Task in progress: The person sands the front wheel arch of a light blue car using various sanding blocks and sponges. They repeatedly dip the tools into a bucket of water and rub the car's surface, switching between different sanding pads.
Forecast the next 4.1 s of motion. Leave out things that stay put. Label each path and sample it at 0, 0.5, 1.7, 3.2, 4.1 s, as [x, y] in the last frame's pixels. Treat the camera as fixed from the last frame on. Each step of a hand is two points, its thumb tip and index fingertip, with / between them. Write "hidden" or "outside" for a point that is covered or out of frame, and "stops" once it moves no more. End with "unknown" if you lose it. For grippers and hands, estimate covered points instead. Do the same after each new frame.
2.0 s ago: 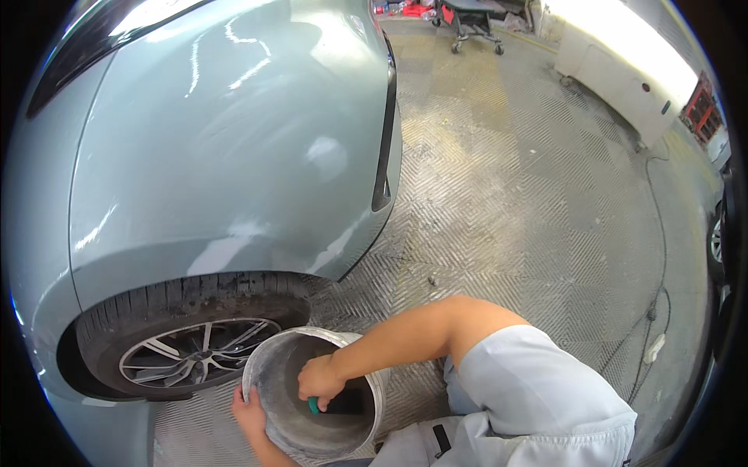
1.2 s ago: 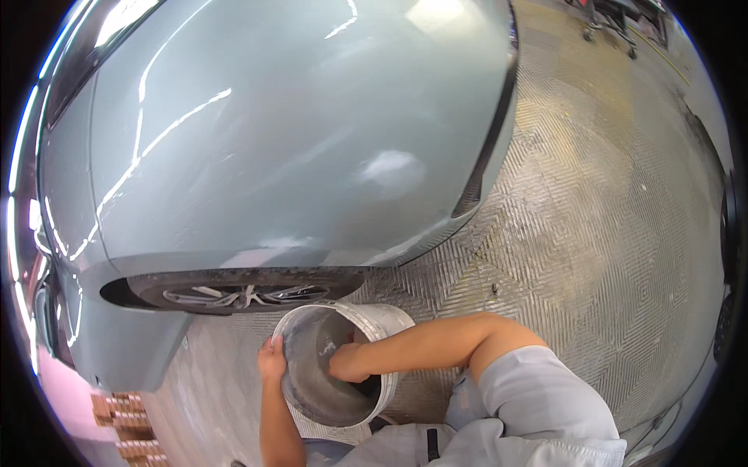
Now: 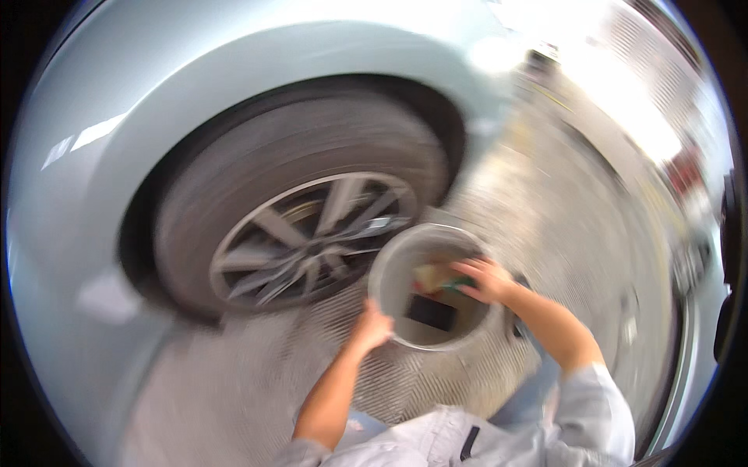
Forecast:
white plastic bucket: [431, 286] [413, 294] [387, 326] [428, 293] [430, 293]
green perforated sanding pad: [460, 283] [450, 288] [450, 288] [438, 294] [405, 273]
left hand: [388, 317]/[370, 301] [361, 318]/[347, 293] [333, 343]/[318, 330] [370, 295]/[359, 267] [393, 283]/[380, 270]
right hand: [462, 289]/[456, 266] [512, 123]/[528, 115] [472, 154]/[483, 118] [434, 291]/[424, 289] [414, 277]/[399, 266]

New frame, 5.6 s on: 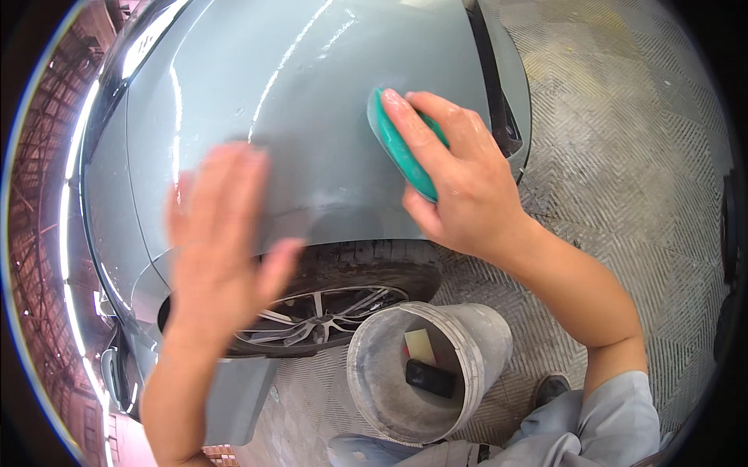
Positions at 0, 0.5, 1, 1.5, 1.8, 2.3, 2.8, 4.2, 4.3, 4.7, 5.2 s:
green perforated sanding pad: [400, 142] [363, 190] [368, 184] [386, 165] [387, 142] [383, 129] [388, 152] [397, 159] [394, 159] [376, 166] [363, 176]
left hand: [275, 242]/[248, 162] [120, 211]/[93, 164] [122, 212]/[91, 166] unknown
right hand: [423, 181]/[390, 107] [393, 203]/[346, 137] [399, 194]/[342, 141] [398, 195]/[350, 136] [399, 182]/[359, 115] [404, 167]/[355, 94] [403, 178]/[363, 121] [428, 172]/[388, 122] [420, 174]/[384, 122] [398, 182]/[360, 129] [407, 189]/[348, 136]

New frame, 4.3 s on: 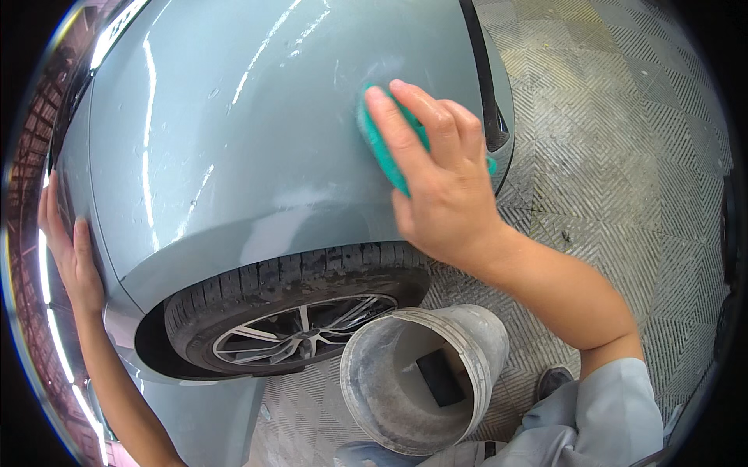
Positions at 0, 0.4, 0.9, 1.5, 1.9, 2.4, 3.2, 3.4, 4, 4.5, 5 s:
green perforated sanding pad: [400, 142] [385, 146] [379, 154] [380, 184] [410, 129] [524, 200] [529, 228] [529, 228] [527, 230] [541, 229] [533, 245]
right hand: [413, 169]/[375, 112] [390, 178]/[348, 119] [400, 185]/[336, 126] [397, 181]/[328, 132] [430, 168]/[393, 98] [529, 235]/[528, 166] [534, 258]/[530, 199] [535, 257]/[530, 199] [535, 258]/[528, 200] [545, 260]/[542, 201] [540, 274]/[534, 216]

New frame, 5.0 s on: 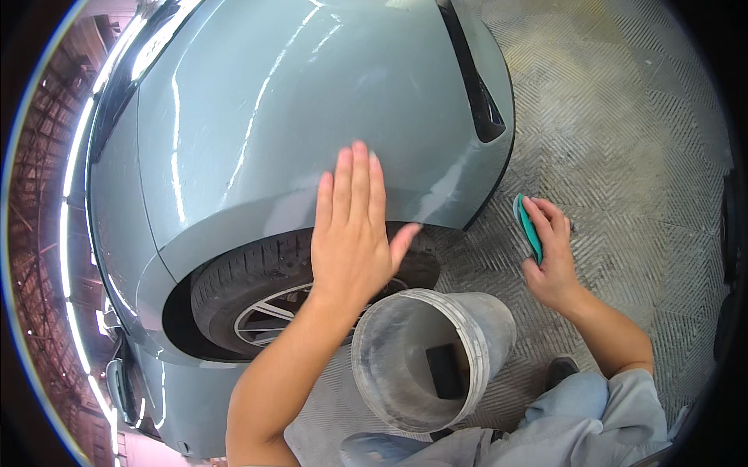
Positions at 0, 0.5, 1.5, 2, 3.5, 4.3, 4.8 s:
green perforated sanding pad: [528, 229] [536, 238] [546, 233] [540, 236] stops
left hand: [411, 231]/[368, 163] [463, 349]/[461, 348] [415, 143]/[369, 62] [370, 192]/[316, 120] [322, 128]/[275, 27] [312, 121]/[286, 21] [313, 124]/[294, 24]
right hand: [537, 258]/[526, 201] [543, 268]/[534, 213] [549, 263]/[545, 209] [547, 265]/[541, 215] stops

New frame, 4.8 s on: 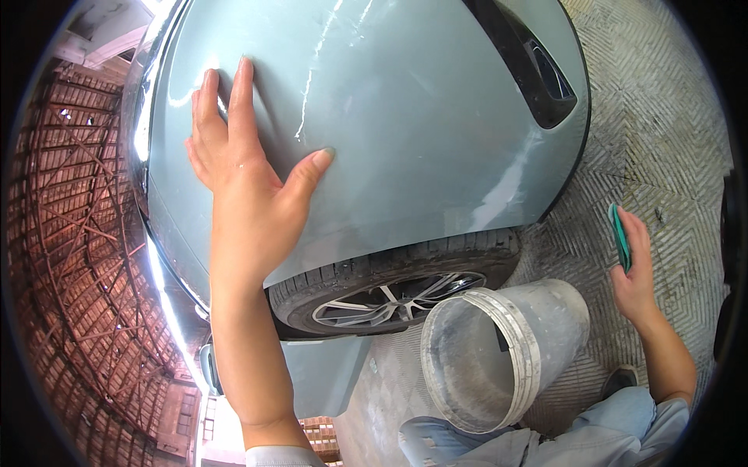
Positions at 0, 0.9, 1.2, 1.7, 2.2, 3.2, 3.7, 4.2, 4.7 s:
green perforated sanding pad: [619, 238] [472, 300] [455, 288] [452, 281] [459, 297] [465, 294] [461, 301] [491, 301] [500, 340]
yellow sponge wrapped in black sandpaper: hidden hidden hidden hidden hidden [455, 349] [451, 357] [458, 348] [376, 364]
left hand: [324, 153]/[248, 62] [462, 320]/[464, 312] [441, 308]/[440, 309] [438, 306]/[438, 305] [437, 321]/[436, 321] [442, 317]/[441, 316] [437, 326]/[437, 324] [467, 330]/[463, 324] [459, 325]/[461, 328]
right hand: [625, 269]/[622, 211] [460, 320]/[451, 285] [526, 321]/[541, 292] [565, 333]/[576, 327] [574, 332]/[587, 321] [531, 290]/[541, 289] [591, 334]/[599, 329] [559, 295]/[563, 283] [491, 325]/[500, 318]

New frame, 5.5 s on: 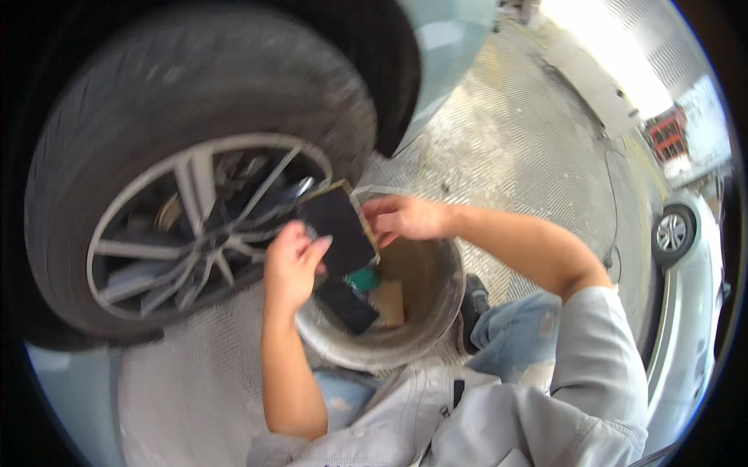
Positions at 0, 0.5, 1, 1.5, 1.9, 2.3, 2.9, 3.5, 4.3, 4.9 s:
yellow sponge wrapped in black sandpaper: [338, 230] [478, 169] [559, 71] [426, 50] [401, 56] [409, 49] [409, 44] [408, 42] [416, 39] [402, 47]
left hand: [326, 241]/[315, 238] [337, 237]/[328, 230] unknown
right hand: [366, 230]/[353, 230] [433, 194]/[406, 162] [492, 79]/[481, 76] [418, 71]/[458, 26] [416, 71]/[454, 22] [418, 70]/[454, 23] [419, 69]/[458, 21] [425, 63]/[459, 19] [428, 68]/[452, 20] [426, 73]/[448, 23]

